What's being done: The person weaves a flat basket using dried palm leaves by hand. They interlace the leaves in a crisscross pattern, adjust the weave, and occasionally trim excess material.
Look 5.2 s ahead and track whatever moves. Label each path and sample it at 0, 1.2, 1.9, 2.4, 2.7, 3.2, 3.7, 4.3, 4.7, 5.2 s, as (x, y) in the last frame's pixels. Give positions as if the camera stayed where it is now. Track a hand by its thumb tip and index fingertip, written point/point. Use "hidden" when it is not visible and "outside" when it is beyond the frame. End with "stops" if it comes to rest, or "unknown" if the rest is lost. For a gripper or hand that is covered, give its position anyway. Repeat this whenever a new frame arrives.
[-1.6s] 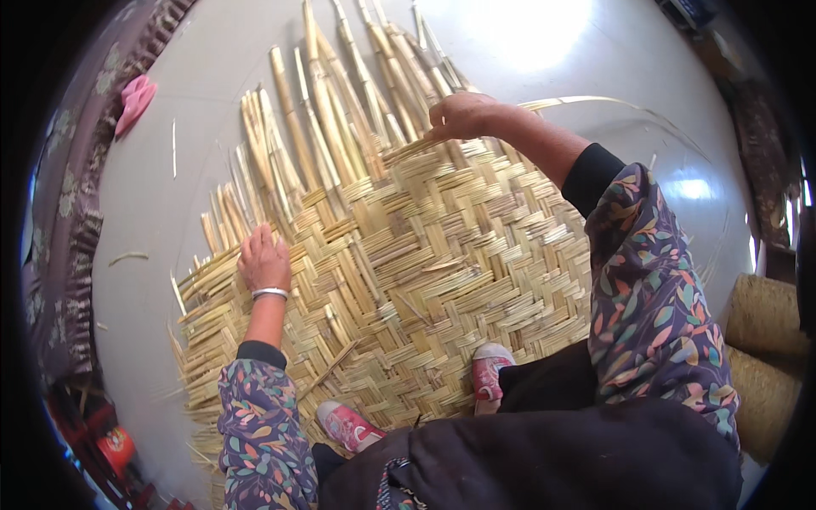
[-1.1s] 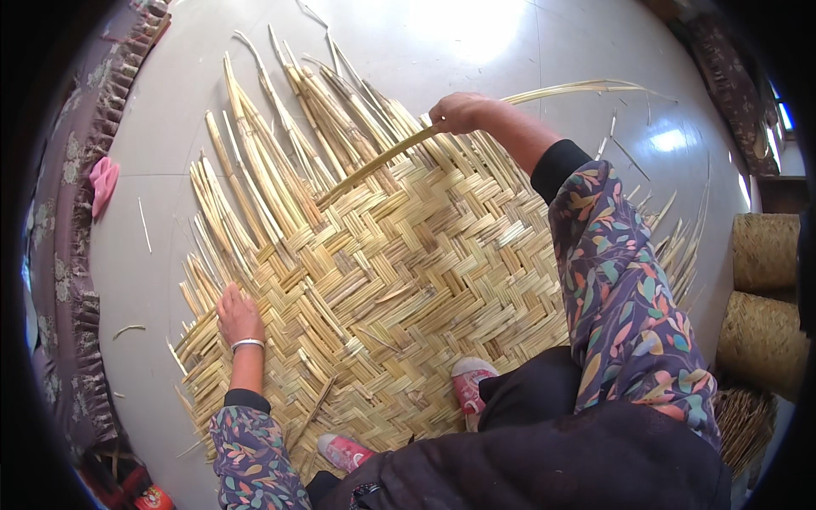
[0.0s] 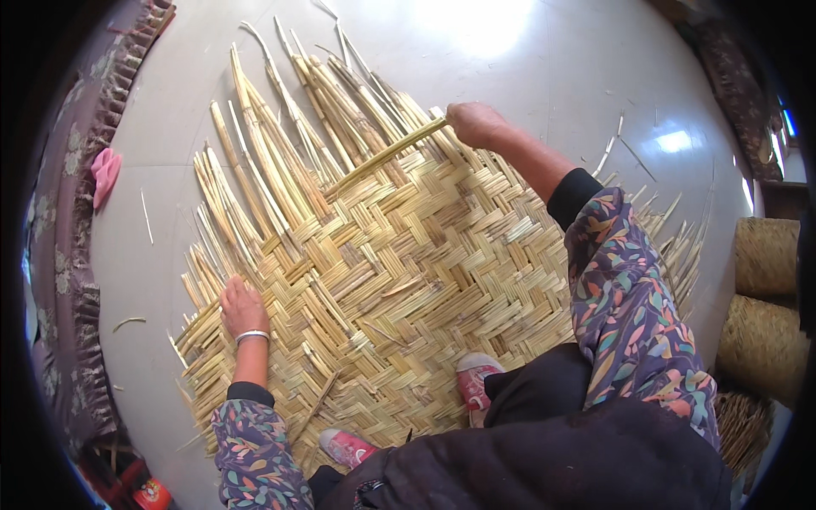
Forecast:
flat dried palm leaf strip: (386, 154) (377, 158) (349, 134) (324, 136) (322, 134) (320, 131) (319, 140) (353, 137) (353, 136) (342, 128)
left hand: (251, 291)/(236, 277) (332, 195)/(326, 173) (345, 170)/(336, 180) (339, 166)/(331, 179) (338, 168)/(330, 184) (338, 167)/(332, 184) (333, 168)/(326, 187) (349, 175)/(340, 174) (346, 182)/(337, 182) (339, 174)/(332, 180)
right hand: (460, 125)/(456, 125) (394, 198)/(403, 206) (361, 139)/(352, 135) (340, 145)/(338, 143) (349, 128)/(348, 131) (334, 135)/(343, 127) (341, 138)/(349, 138) (352, 120)/(349, 125) (410, 117)/(409, 106) (373, 92)/(376, 87)

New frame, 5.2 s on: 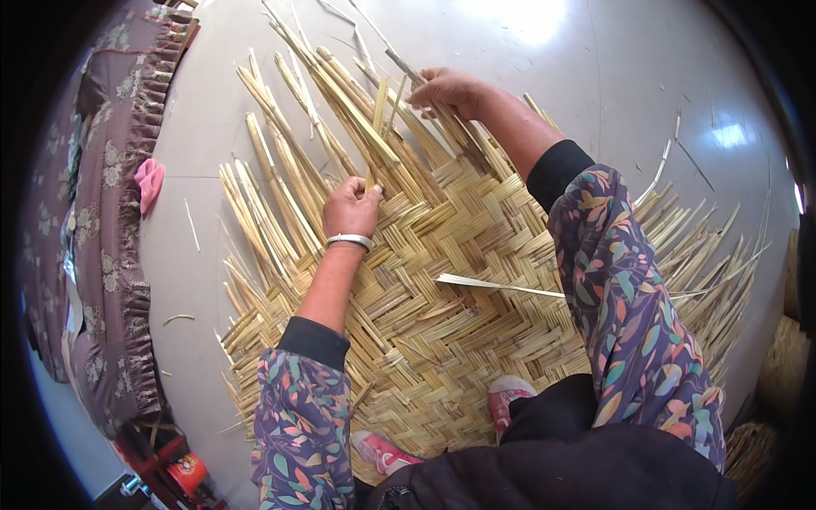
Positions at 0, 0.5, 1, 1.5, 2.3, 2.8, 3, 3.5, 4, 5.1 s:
flat dried palm leaf strip: (375, 140) (367, 144) (365, 148) (391, 166) (419, 169) stops
left hand: (375, 187)/(369, 193) (378, 184)/(371, 190) (383, 186)/(379, 190) (386, 193)/(383, 189) (452, 195)/(419, 171) (391, 190)/(382, 183) (384, 192)/(383, 190) (384, 190)/(382, 187) (382, 193)/(382, 188) (442, 191)/(416, 166)
right hand: (404, 99)/(409, 92) (405, 104)/(406, 100) (406, 89)/(387, 88) (410, 103)/(412, 104) (434, 135)/(433, 131) (442, 139)/(440, 133) (437, 138)/(432, 133) (438, 134)/(437, 125) (436, 132)/(439, 122) (438, 137)/(442, 130)

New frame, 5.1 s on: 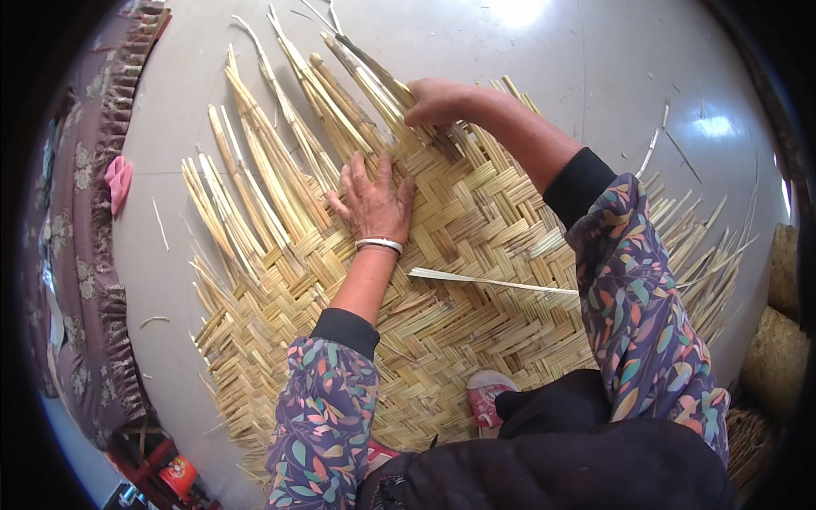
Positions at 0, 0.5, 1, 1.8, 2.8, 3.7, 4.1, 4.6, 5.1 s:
long tapered dried palm leaf strip: (533, 287) (533, 287) (533, 287) (464, 266) (669, 68) (247, 301) (264, 277) (217, 267) (238, 250)
left hand: (413, 180)/(386, 153) (411, 187)/(394, 160) (354, 241)/(305, 221) (325, 254)/(286, 236) (285, 273)/(250, 266) (245, 266)/(245, 250) (275, 256)/(266, 254) (231, 238)/(235, 240) (241, 228)/(240, 229)
right hand: (408, 123)/(413, 115) (424, 143)/(425, 121) (463, 253)/(446, 225) (487, 269)/(484, 263) (688, 56)/(680, 47) (436, 168)/(419, 165) (377, 170)/(362, 172) (302, 142)/(308, 153) (279, 166)/(296, 164)

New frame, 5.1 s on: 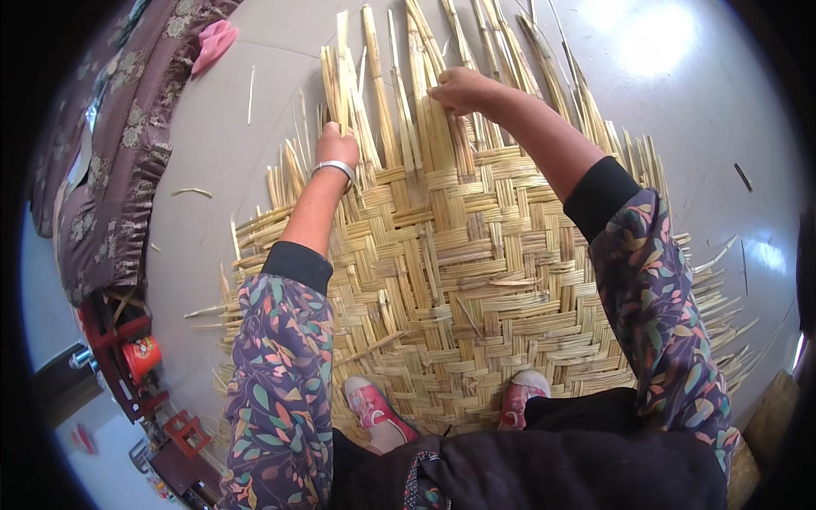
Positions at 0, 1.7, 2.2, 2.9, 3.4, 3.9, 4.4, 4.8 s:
long tapered dried palm leaf strip: (340, 153) (333, 182) (330, 191) (328, 138) (364, 152) (373, 165) stops
left hand: (346, 134)/(343, 135) (326, 125)/(331, 120) (334, 123)/(338, 114) (332, 130)/(335, 136) (330, 158)/(326, 163) (340, 171)/(341, 171) stops
right hand: (427, 94)/(439, 100) (416, 92)/(422, 94) (424, 17)/(389, 46) (451, 51)/(443, 56) (492, 124)/(491, 132) (490, 137)/(492, 144) (492, 137)/(490, 145) (505, 127)/(493, 139)

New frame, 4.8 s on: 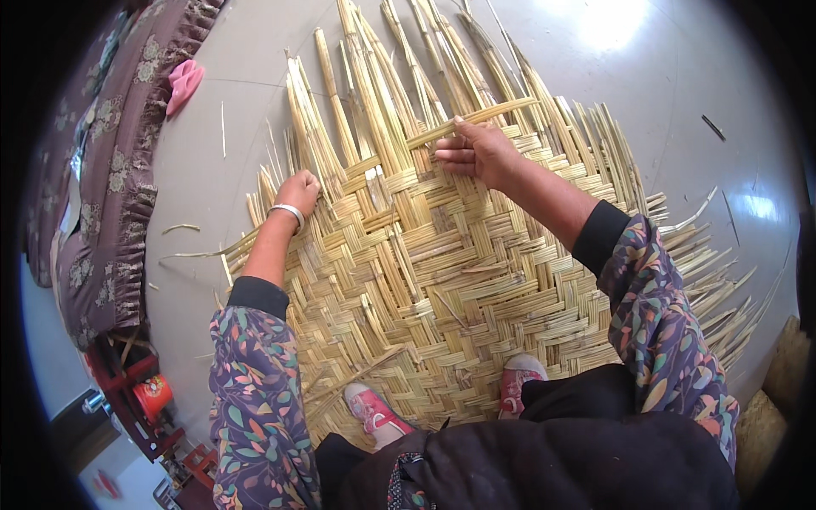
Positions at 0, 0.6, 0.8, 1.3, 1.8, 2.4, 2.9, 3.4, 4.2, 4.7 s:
long tapered dried palm leaf strip: (342, 175) (343, 179) (354, 172) (364, 167) (364, 167) (364, 167) (378, 160) stops
left hand: (316, 185)/(313, 189) (320, 191)/(315, 189) (326, 181)/(320, 174) (389, 133)/(381, 131) (383, 140)/(373, 137) (383, 144)/(366, 127) (439, 133)/(423, 140) (429, 123)/(416, 134) (419, 119)/(415, 131) (433, 134)/(428, 137)
right hand: (458, 121)/(450, 134) (458, 127)/(450, 140) (461, 124)/(454, 139) (419, 204)/(411, 200) (414, 216)/(406, 208) (490, 141)/(483, 141) (492, 94)/(480, 98) (461, 103)/(468, 108) (442, 106)/(448, 103) (482, 91)/(480, 89)

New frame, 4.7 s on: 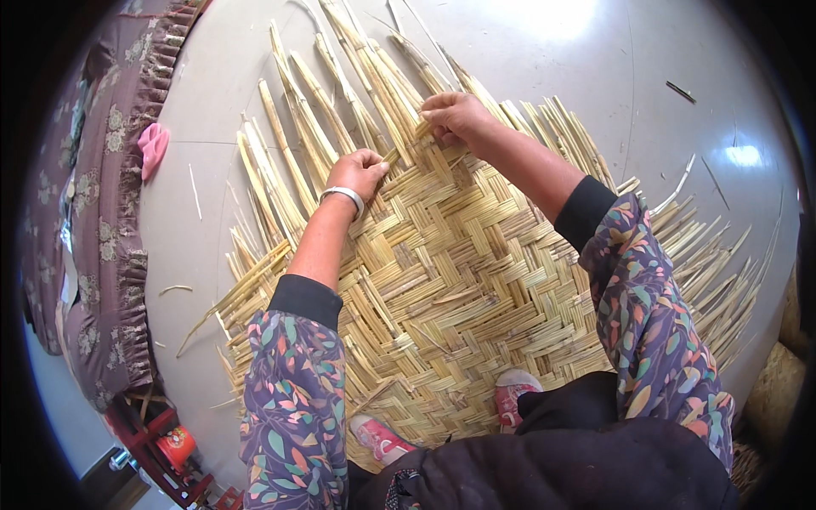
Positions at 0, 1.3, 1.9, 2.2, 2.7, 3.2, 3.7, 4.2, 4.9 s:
long tapered dried palm leaf strip: (331, 208) (344, 202) (342, 202) (346, 199) stops
left hand: (387, 166)/(383, 170) (388, 209)/(366, 185) (393, 204)/(354, 175) (393, 203)/(353, 174) (394, 205)/(352, 176) (434, 157)/(427, 130) (448, 134)/(434, 139) (439, 125)/(430, 132) (430, 126)/(420, 134)
right hand: (425, 113)/(424, 110) (460, 129)/(452, 129) (458, 128)/(460, 129) (457, 129)/(456, 131) (456, 129)/(453, 128) (468, 129)/(459, 121) (464, 108)/(454, 102) (467, 105)/(437, 86) (444, 110)/(438, 109)

